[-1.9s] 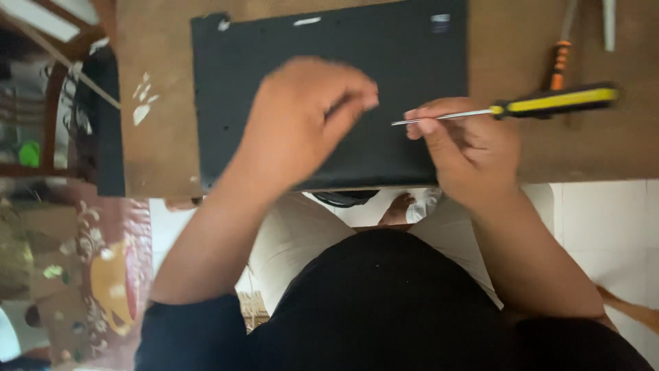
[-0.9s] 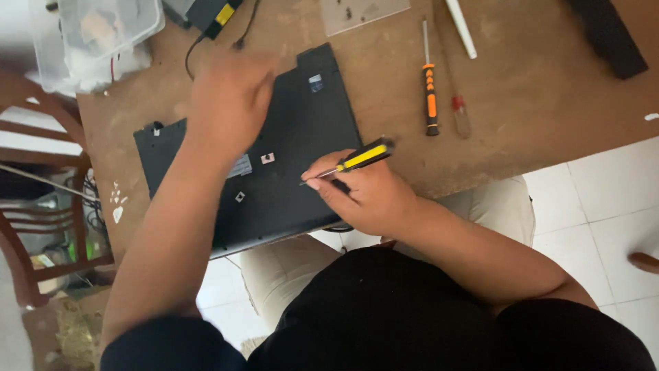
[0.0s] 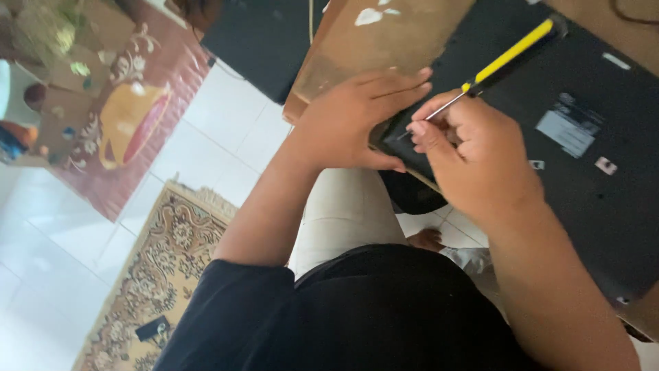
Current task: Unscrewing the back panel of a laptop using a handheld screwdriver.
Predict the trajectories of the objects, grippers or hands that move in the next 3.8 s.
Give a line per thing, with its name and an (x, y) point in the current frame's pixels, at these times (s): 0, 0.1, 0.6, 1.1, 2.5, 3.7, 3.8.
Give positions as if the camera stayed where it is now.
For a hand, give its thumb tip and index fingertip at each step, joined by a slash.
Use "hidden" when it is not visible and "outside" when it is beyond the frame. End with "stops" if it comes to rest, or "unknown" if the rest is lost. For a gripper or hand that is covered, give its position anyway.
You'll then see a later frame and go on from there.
yellow and black screwdriver: (488, 71) (475, 79) (472, 106) (471, 125) (459, 115) (470, 108) (465, 108)
left hand: (409, 174)/(431, 89) (408, 172)/(430, 88) (410, 173)/(432, 87) (385, 125)/(424, 66) (431, 132)/(415, 133) (415, 140)/(399, 136) (402, 138)/(405, 142)
right hand: (423, 126)/(418, 126) (417, 125)/(411, 124) (412, 131)/(413, 132) (411, 139)/(413, 139) (413, 128)/(424, 140) (419, 124)/(427, 119) (418, 125)/(418, 120)

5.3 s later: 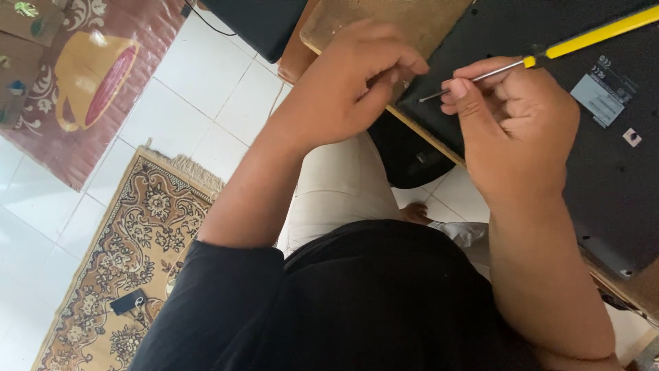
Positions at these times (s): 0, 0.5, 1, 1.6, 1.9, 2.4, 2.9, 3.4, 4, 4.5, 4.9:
yellow and black screwdriver: (551, 53) (531, 62) (522, 68) (501, 67) (499, 66) (515, 57) (519, 52) outside outside outside outside
left hand: (401, 71)/(425, 76) (412, 114)/(430, 79) (411, 112)/(429, 80) (419, 110)/(431, 89) (431, 101)/(423, 107) (433, 98)/(424, 104) (414, 113)/(425, 96) (495, 80)/(499, 80) outside outside outside
right hand: (455, 76)/(456, 80) (447, 82)/(446, 85) (444, 84)/(442, 88) (436, 89)/(435, 91) (432, 91)/(440, 74) (441, 80)/(448, 81) (458, 71)/(452, 74) (568, 55)/(562, 49) outside outside outside

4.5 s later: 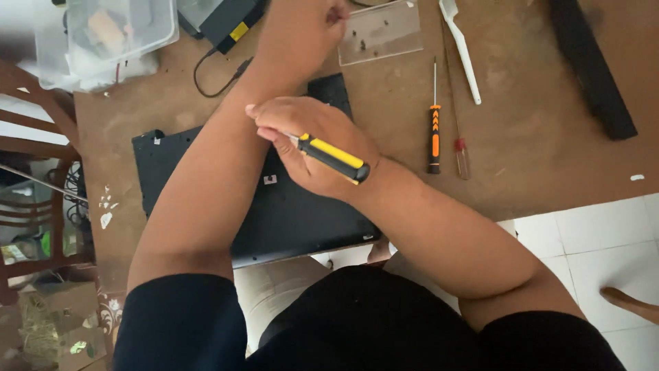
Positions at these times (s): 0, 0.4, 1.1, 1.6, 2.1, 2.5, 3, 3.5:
yellow and black screwdriver: (321, 151) (329, 151) (314, 59) (304, 87) (310, 116) (312, 118) (341, 133) (425, 166)
left hand: (338, 23)/(342, 23) (358, 26)/(361, 25) (238, 151)/(241, 117) (249, 173)/(240, 112) stops
right hand: (268, 134)/(255, 118) (269, 130)/(257, 116) (285, 105)/(285, 107) (279, 132)/(282, 139) (281, 153)/(282, 152) (280, 145)/(278, 142) (306, 154)/(302, 145) (373, 173)/(365, 167)

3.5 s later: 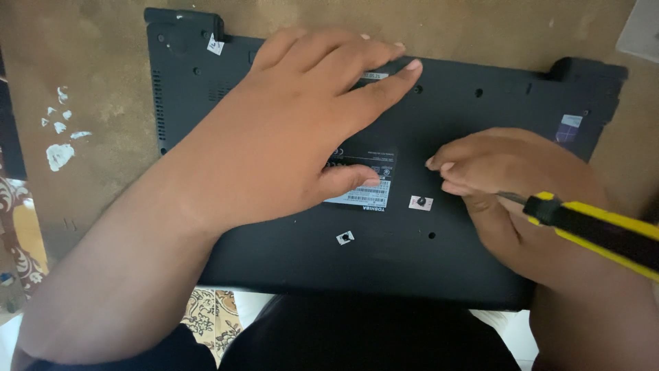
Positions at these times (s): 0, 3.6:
yellow and black screwdriver: (564, 215) (534, 122)
left hand: (374, 181)/(414, 72) (563, 223)/(484, 172)
right hand: (473, 182)/(465, 171) (462, 150)/(465, 135)

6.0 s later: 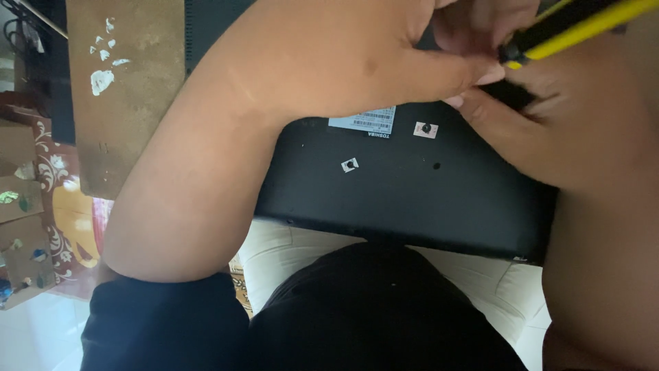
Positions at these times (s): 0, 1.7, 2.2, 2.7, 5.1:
yellow and black screwdriver: (537, 39) (539, 20) (538, 26) (536, 29) (538, 237)
left hand: (485, 64)/(475, 40) (505, 57)/(477, 37) unknown
right hand: (449, 95)/(465, 69) (460, 73)/(466, 80) (451, 82)/(463, 77) (457, 73)/(490, 91) (473, 149)/(504, 132)

